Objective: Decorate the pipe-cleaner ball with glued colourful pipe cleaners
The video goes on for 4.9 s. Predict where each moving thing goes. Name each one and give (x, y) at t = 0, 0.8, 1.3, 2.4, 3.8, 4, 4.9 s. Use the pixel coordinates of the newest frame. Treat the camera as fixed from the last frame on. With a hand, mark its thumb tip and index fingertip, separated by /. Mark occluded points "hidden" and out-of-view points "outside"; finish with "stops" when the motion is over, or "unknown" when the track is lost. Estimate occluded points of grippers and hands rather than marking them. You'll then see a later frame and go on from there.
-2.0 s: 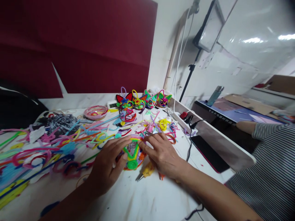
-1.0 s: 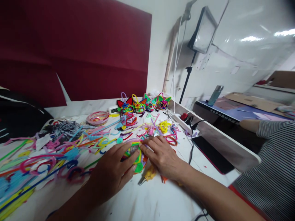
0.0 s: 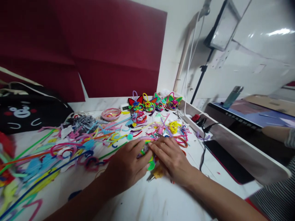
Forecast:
left hand: (145, 160)/(152, 152) (148, 162)/(152, 155) (149, 164)/(153, 154) (150, 166)/(152, 155) (152, 168)/(152, 155) (152, 168)/(152, 156) (148, 163)/(152, 155)

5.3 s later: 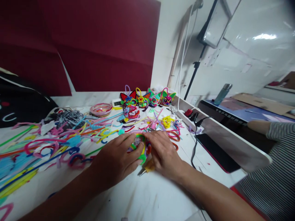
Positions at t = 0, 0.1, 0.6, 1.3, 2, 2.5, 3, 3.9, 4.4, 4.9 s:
colourful pipe-cleaner ball: (139, 150) (139, 149) (140, 149) (136, 149) (136, 148) (136, 146) (135, 145) (136, 142) stops
yellow hot glue gun: (150, 166) (150, 166) (150, 166) (150, 166) (150, 166) (150, 166) (150, 166) (163, 163) (173, 147) (168, 133)
left hand: (138, 156)/(143, 147) (138, 156)/(143, 147) (136, 156)/(143, 147) (131, 144)/(138, 139) (125, 146)/(139, 145) (117, 147)/(140, 144) (114, 147)/(137, 145) (117, 146)/(137, 144) stops
right hand: (151, 149)/(140, 133) (153, 146)/(142, 131) (151, 143)/(143, 138) (147, 147)/(141, 139) (146, 148)/(139, 138) (148, 148)/(139, 140) (157, 151)/(153, 150) (172, 171)/(177, 170) (179, 148)/(179, 152) (167, 140)/(167, 138)

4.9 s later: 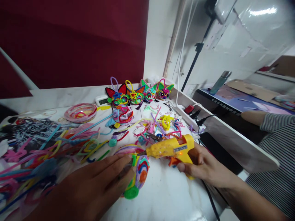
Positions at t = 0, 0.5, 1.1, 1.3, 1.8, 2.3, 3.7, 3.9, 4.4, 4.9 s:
colourful pipe-cleaner ball: (135, 171) (135, 171) (134, 171) (134, 172) (135, 172) (135, 171) (134, 171) (134, 172) (131, 175) (131, 175)
yellow hot glue gun: (174, 148) (169, 149) (165, 149) (165, 148) (168, 148) (171, 150) (179, 162) (170, 176) (163, 180) (163, 180)
left hand: (108, 184)/(136, 175) (108, 185)/(136, 174) (103, 185)/(134, 176) (108, 189)/(135, 176) (116, 189)/(136, 177) (114, 185)/(136, 176) (110, 184)/(134, 176) (107, 180)/(134, 174) (106, 183)/(134, 175) (111, 179)/(135, 177)
right hand: (176, 166)/(174, 158) (172, 166)/(168, 157) (168, 166)/(165, 157) (169, 165)/(166, 159) (172, 162)/(171, 158) (176, 165)/(170, 153) (187, 181)/(178, 170) (179, 197)/(172, 183) (168, 173)/(162, 165) (137, 159)/(136, 159)

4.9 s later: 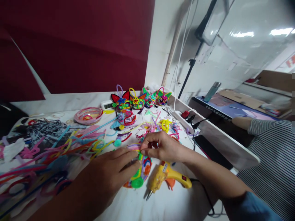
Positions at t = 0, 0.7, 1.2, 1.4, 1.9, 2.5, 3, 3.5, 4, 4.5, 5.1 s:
left hand: (125, 166)/(142, 166) (118, 169)/(140, 166) (118, 169)/(139, 166) (121, 167)/(140, 165) (128, 170)/(142, 163) (131, 171)/(142, 162) (131, 174)/(142, 164) (132, 172)/(141, 163) (132, 174)/(141, 164) (132, 173)/(141, 164) (131, 178)/(142, 166)
right hand: (143, 154)/(142, 154) (142, 153)/(141, 154) (143, 152)/(141, 154) (143, 152)/(142, 154) (143, 153)/(139, 144) (144, 155)/(136, 143) stops

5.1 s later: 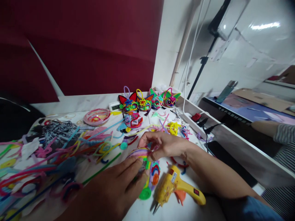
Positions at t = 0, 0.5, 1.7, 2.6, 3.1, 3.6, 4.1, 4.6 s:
left hand: (137, 189)/(149, 175) (125, 186)/(147, 178) (130, 193)/(145, 178) (135, 190)/(145, 177) (133, 191)/(144, 177) (135, 190)/(145, 177) (136, 191)/(145, 177) (139, 190)/(146, 177)
right hand: (150, 164)/(142, 149) (150, 164)/(142, 149) (151, 163)/(142, 148) (151, 162)/(141, 148) (152, 163)/(142, 148) (152, 163)/(143, 149) (142, 144)/(134, 143) (130, 142)/(129, 146)

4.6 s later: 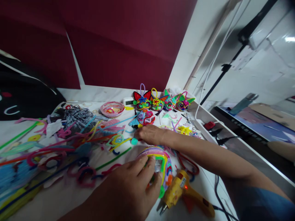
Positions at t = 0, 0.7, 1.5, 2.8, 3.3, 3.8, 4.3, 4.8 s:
colourful pipe-cleaner ball: (159, 168) (158, 168) (161, 171) (160, 170) (160, 171) (160, 170) (161, 172) (165, 177)
short red pipe-cleaner piece: (140, 137) (133, 137) (137, 137) stops
left hand: (155, 186)/(160, 175) (155, 185)/(161, 174) (141, 178)/(160, 172) (137, 175)/(158, 174) (136, 176)/(158, 173) (136, 175)/(157, 173) (138, 175)/(160, 172) (140, 180)/(165, 177)
right hand: (141, 138)/(139, 142) (142, 135)/(136, 132) (178, 163)/(165, 161) (191, 177)/(181, 178) (191, 178)/(181, 181) (191, 175)/(180, 178) (191, 176)/(180, 180) (180, 175)/(171, 164)

